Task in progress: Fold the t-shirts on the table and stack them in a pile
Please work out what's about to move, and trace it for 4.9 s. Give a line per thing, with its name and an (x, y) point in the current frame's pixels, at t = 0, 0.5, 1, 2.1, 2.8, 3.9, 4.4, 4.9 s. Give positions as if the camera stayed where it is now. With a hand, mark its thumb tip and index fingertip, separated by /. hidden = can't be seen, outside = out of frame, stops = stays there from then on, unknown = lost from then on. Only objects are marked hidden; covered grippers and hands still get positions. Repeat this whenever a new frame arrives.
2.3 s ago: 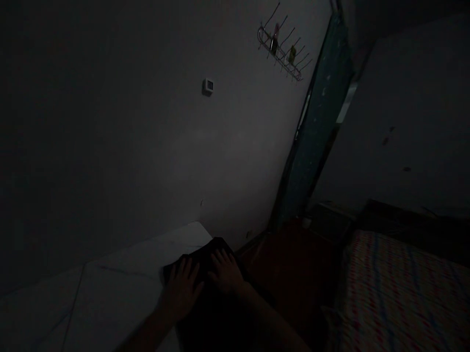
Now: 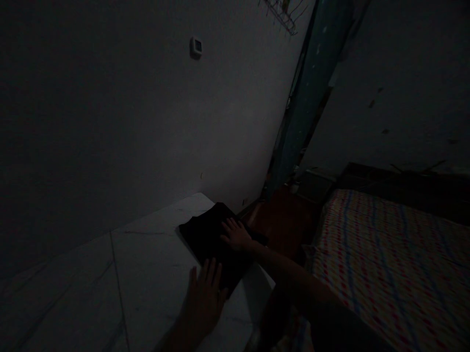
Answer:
right hand: (219, 235)/(222, 223) (214, 235)/(215, 221) outside/(124, 320) (121, 340)/(106, 337) outside outside (127, 307)/(130, 288) (147, 296)/(142, 276)

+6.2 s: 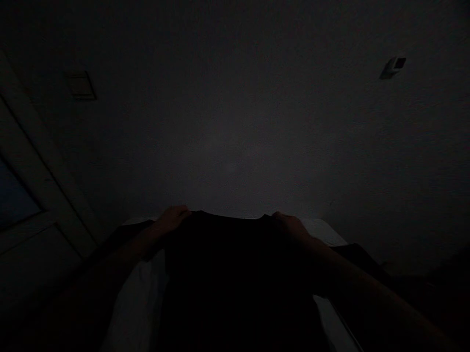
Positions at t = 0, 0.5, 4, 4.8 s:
black short-sleeved t-shirt: (236, 284) (228, 264) (219, 288) (223, 266)
left hand: (190, 213)/(186, 219) (195, 218)/(195, 218) (141, 330)/(147, 310) (195, 217)/(196, 218)
right hand: (276, 221)/(273, 221) (254, 219)/(254, 219) (253, 224)/(251, 220) (252, 219)/(252, 220)

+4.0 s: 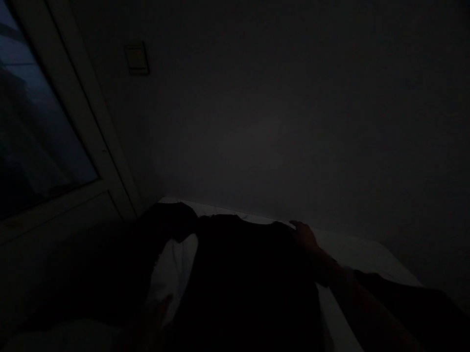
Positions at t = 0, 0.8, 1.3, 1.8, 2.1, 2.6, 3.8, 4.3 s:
black short-sleeved t-shirt: (250, 288) (251, 265) (255, 265) (251, 266) (250, 264) (252, 258) (257, 303) (251, 306)
left hand: (175, 306)/(180, 288) (225, 207)/(226, 208) (254, 234)/(257, 225) (293, 245)/(292, 235) (301, 246)/(298, 235) (303, 240)/(301, 229) outside outside
right hand: (289, 227)/(286, 223) (288, 222)/(286, 222) (307, 231)/(307, 233) (322, 244)/(322, 244) (331, 252)/(329, 247) (340, 253)/(336, 244) (344, 295)/(338, 288) outside

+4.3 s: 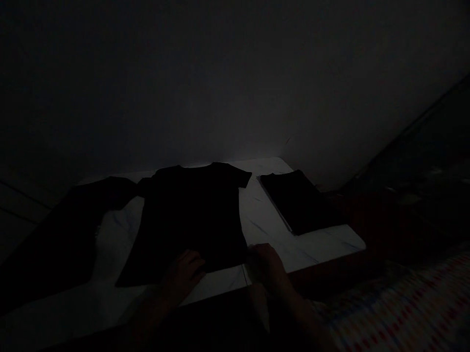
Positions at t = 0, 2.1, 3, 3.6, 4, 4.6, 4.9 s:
black short-sleeved t-shirt: (191, 223) (198, 222) (197, 207) (199, 206) (198, 206) (199, 211) (199, 211)
left hand: (202, 270)/(206, 264) (116, 242)/(126, 235) (141, 191)/(139, 186) (135, 186)/(134, 183) (134, 189)/(140, 180) (176, 182)/(175, 175) (180, 183)/(179, 176)
right hand: (250, 258)/(246, 253) (246, 224)/(241, 219) (171, 174)/(170, 174) (170, 174)/(169, 174) (169, 174)/(168, 172) (196, 172)/(194, 173) (201, 179)/(198, 172)

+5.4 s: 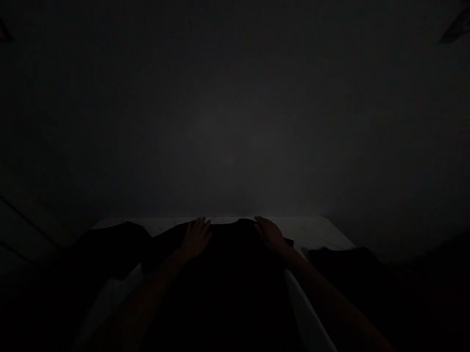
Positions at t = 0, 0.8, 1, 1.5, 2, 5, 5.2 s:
black short-sleeved t-shirt: (220, 288) (220, 284) (221, 281) (226, 298) (226, 298) (237, 337) (238, 343)
left hand: (210, 233)/(211, 222) (254, 233)/(257, 225) (263, 234)/(257, 223) (267, 238)/(258, 224) (265, 244)/(260, 228) outside outside
right hand: (255, 226)/(253, 219) (285, 235)/(285, 232) (287, 237)/(289, 230) (274, 269)/(268, 253) (289, 286)/(277, 278) (206, 239)/(211, 236) (208, 239)/(212, 228)

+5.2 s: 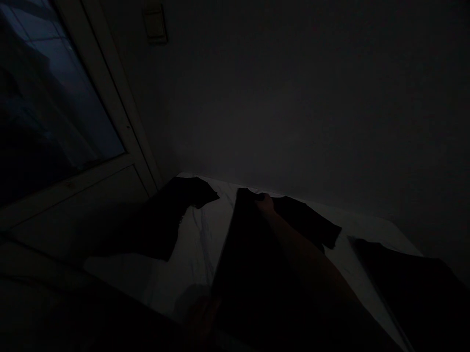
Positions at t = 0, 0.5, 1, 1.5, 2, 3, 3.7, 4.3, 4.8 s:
black short-sleeved t-shirt: (272, 269) (273, 270) (274, 269) (276, 268) (275, 268) (271, 239) (269, 237) (270, 240) (271, 252)
left hand: (205, 317)/(219, 300) (209, 314)/(217, 300) (218, 321)/(225, 306) (220, 322)/(228, 311) (234, 330)/(232, 322) (240, 191)/(241, 190) (241, 189)/(243, 188) (243, 190)/(247, 189) (251, 204)/(252, 195)
right hand: (255, 201)/(259, 194) (254, 203)/(256, 201) (262, 200)/(258, 197) (262, 202)/(259, 199) (260, 206)/(260, 201) (260, 201)/(259, 194) (267, 201)/(264, 196) (267, 203)/(267, 194) (253, 220)/(253, 208)

